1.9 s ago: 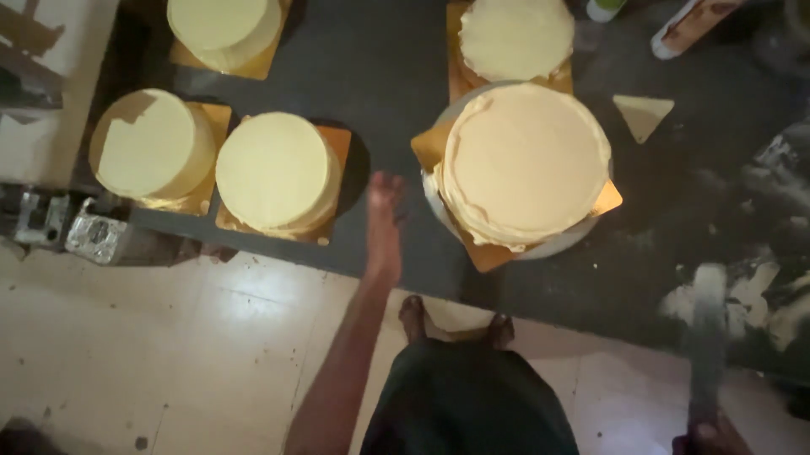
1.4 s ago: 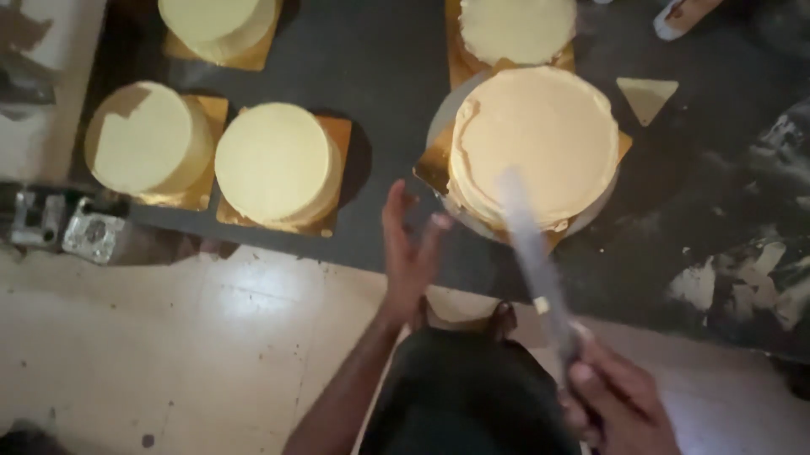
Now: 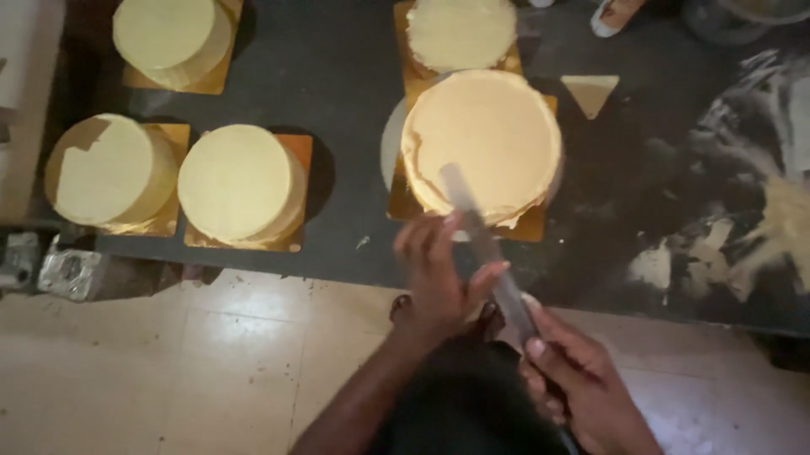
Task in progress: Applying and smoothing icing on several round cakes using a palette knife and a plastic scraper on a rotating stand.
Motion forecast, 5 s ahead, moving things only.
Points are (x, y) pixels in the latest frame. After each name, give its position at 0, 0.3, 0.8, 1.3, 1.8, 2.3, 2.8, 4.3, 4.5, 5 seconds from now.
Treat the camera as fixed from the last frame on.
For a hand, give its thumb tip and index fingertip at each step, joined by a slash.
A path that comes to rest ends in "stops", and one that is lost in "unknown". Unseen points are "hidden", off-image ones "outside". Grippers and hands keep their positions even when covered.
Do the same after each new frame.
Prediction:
long metal palette knife: (506, 293) (607, 273) (578, 272) (571, 278) (579, 284) (700, 297) (626, 320) (725, 361) (655, 321) (709, 316)
peach iced cake on gold board: (481, 149) (482, 152) (484, 147) (478, 151) (486, 157) (479, 155) (480, 157) (489, 147) (498, 153) (452, 146)
round grey cake turntable: (471, 158) (478, 160) (473, 160) (477, 163) (477, 164) (486, 166) (480, 165) (488, 161) (502, 166) (486, 169)
left hand: (494, 271)/(444, 217) (405, 237)/(374, 210) (467, 266)/(468, 250) (437, 239)/(441, 226) (421, 231)/(433, 228) (414, 233)/(423, 215) (380, 185)/(396, 179) (439, 254)/(444, 227) (454, 257)/(463, 234) (451, 248)/(462, 260)
right hand: (547, 350)/(538, 314) (613, 339)/(618, 302) (597, 321)/(598, 288) (591, 326)/(590, 289) (597, 332)/(597, 296) (678, 359)/(697, 326) (620, 362)/(628, 334) (695, 384)/(720, 363) (640, 360)/(648, 347) (692, 347)/(678, 343)

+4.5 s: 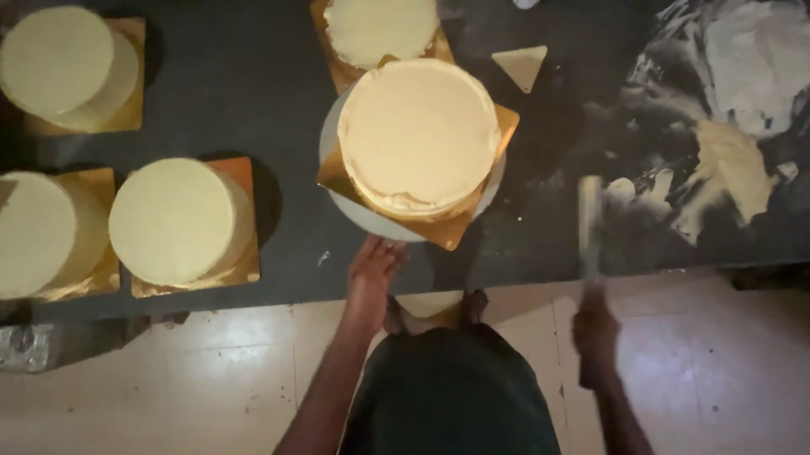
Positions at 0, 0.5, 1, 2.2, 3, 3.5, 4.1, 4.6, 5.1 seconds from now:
long metal palette knife: (591, 268) (634, 252) (627, 229) (559, 270) (630, 258) (617, 241) (527, 108) (488, 123) (532, 146)
peach iced cake on gold board: (419, 140) (372, 142) (383, 131) (422, 125) (362, 136) (348, 139) (364, 125) (371, 125) (389, 156)
round grey cake turntable: (413, 155) (391, 163) stops
left hand: (390, 254)/(395, 230) (385, 247)/(400, 255) (377, 237)/(377, 261) (365, 431)/(360, 422) (409, 243)/(410, 257) (368, 242)/(391, 253) (322, 231)/(307, 221) (328, 244)/(323, 237) (361, 270)/(347, 260)
right hand: (586, 307)/(591, 293) (626, 283)/(615, 283) (612, 295)/(612, 265) (567, 331)/(567, 293) (629, 318)/(633, 299) (623, 296)/(617, 292) (504, 174)/(505, 175) (466, 160)/(470, 158) (518, 215)/(513, 213)

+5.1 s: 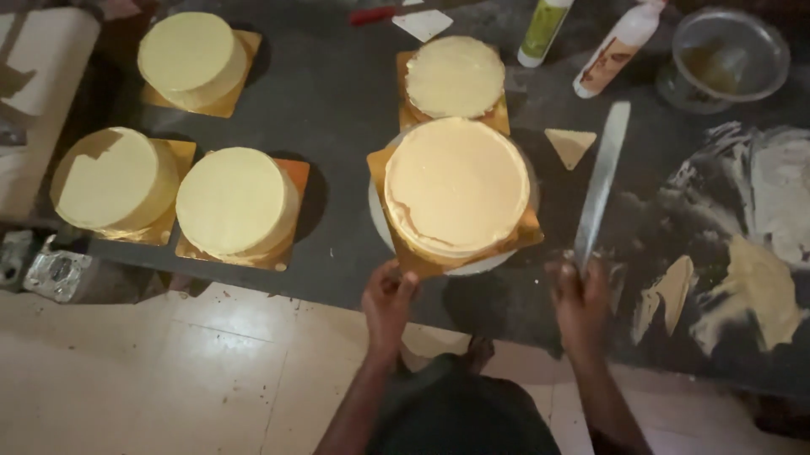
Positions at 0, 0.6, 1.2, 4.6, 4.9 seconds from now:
long metal palette knife: (595, 209) (554, 300) (538, 313) hidden (509, 211)
peach iced cake on gold board: (457, 190) (433, 185) (433, 181) (506, 152) (507, 158)
round grey cake turntable: (453, 197) (481, 192) (496, 193) (414, 213) (416, 213)
left hand: (412, 274)/(401, 263) (452, 282)/(433, 270) (460, 281)/(441, 271) (394, 250)/(391, 230) (389, 246)/(392, 228)
right hand: (567, 267)/(562, 265) (564, 373)/(576, 340) (554, 379)/(554, 348) unknown

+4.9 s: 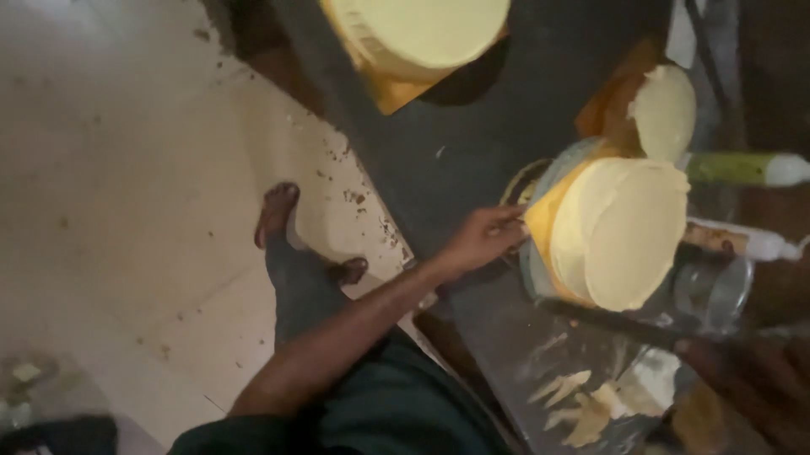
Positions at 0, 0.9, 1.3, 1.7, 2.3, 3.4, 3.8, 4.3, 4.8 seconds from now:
long metal palette knife: (652, 334) (627, 381) (617, 398) (639, 367) (635, 341) (641, 372) (572, 335) (486, 382) (644, 369)
peach iced cake on gold board: (614, 233) (611, 250) (617, 243) (613, 250) stops
round grey cake turntable: (570, 230) (596, 257) (604, 251) (600, 257) (599, 253) (590, 257) (589, 252) (594, 255) (588, 249)
left hand: (524, 232)/(530, 212) (513, 228)/(512, 213) (509, 240)/(507, 226) (509, 281)/(503, 266) (508, 285)/(502, 269) (519, 260)/(515, 248) (516, 257)/(512, 248) (529, 255)/(517, 231) (523, 245)/(517, 226)

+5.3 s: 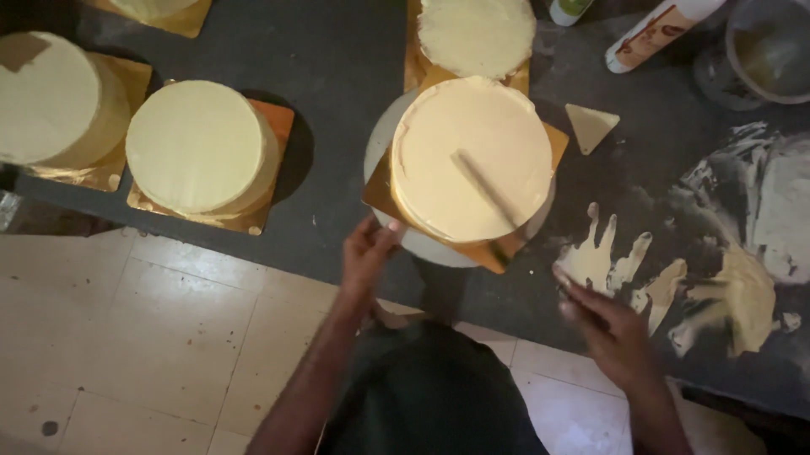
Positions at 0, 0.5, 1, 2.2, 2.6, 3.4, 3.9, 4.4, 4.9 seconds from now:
long metal palette knife: (525, 240) (648, 385) (673, 377) (608, 326) (588, 229) (618, 336) (595, 244) (542, 264) (558, 361)
peach iced cake on gold board: (470, 163) (466, 170) (468, 171) (470, 184) (474, 182) (475, 185) (470, 184) (473, 186) (464, 178)
round grey cake turntable: (458, 177) (453, 182) (461, 177) (464, 190) (463, 189) (469, 191) (467, 189) (465, 191) (463, 183)
left hand: (393, 226)/(389, 214) (385, 229)/(385, 218) (390, 222)/(397, 215) (393, 237)/(399, 232) (390, 237)/(391, 232) (378, 216)/(385, 215) (396, 239)/(397, 227) (396, 237)/(394, 228) (388, 224)/(387, 213)
right hand: (576, 305)/(574, 272) (621, 393)/(631, 377) (644, 391)/(664, 375) (588, 393)/(595, 378) (595, 299)/(601, 266) (605, 379)/(604, 371) (595, 317)/(612, 286) (574, 334)/(578, 298) (557, 409)/(555, 409)

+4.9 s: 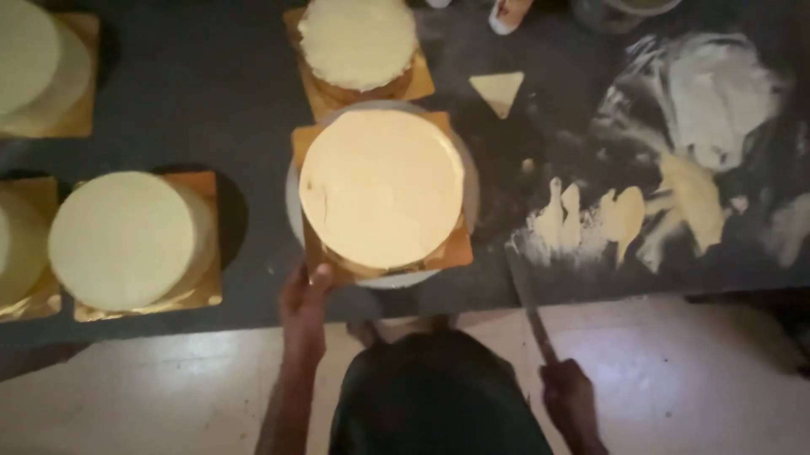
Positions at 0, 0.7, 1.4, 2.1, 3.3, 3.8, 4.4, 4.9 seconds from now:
long metal palette knife: (537, 326) (477, 246) (567, 277) (464, 230) (526, 278) (601, 301) (512, 302) (564, 312)
round grey cake turntable: (382, 196) (392, 198) (385, 198) (388, 203) (397, 207) stops
left hand: (320, 264)/(319, 250) (331, 270)/(329, 254) (318, 261)/(303, 243) (313, 253)/(305, 235) (297, 221)/(303, 221) (331, 280)/(346, 276) (330, 273)/(334, 264) (334, 268)/(341, 262)
right hand: (550, 372)/(547, 372) (511, 309)/(507, 276) (568, 335)/(571, 325) (520, 299)/(514, 268) (544, 331)/(548, 300) (593, 356)/(602, 312) (546, 353)/(544, 318) (579, 368)/(574, 336)

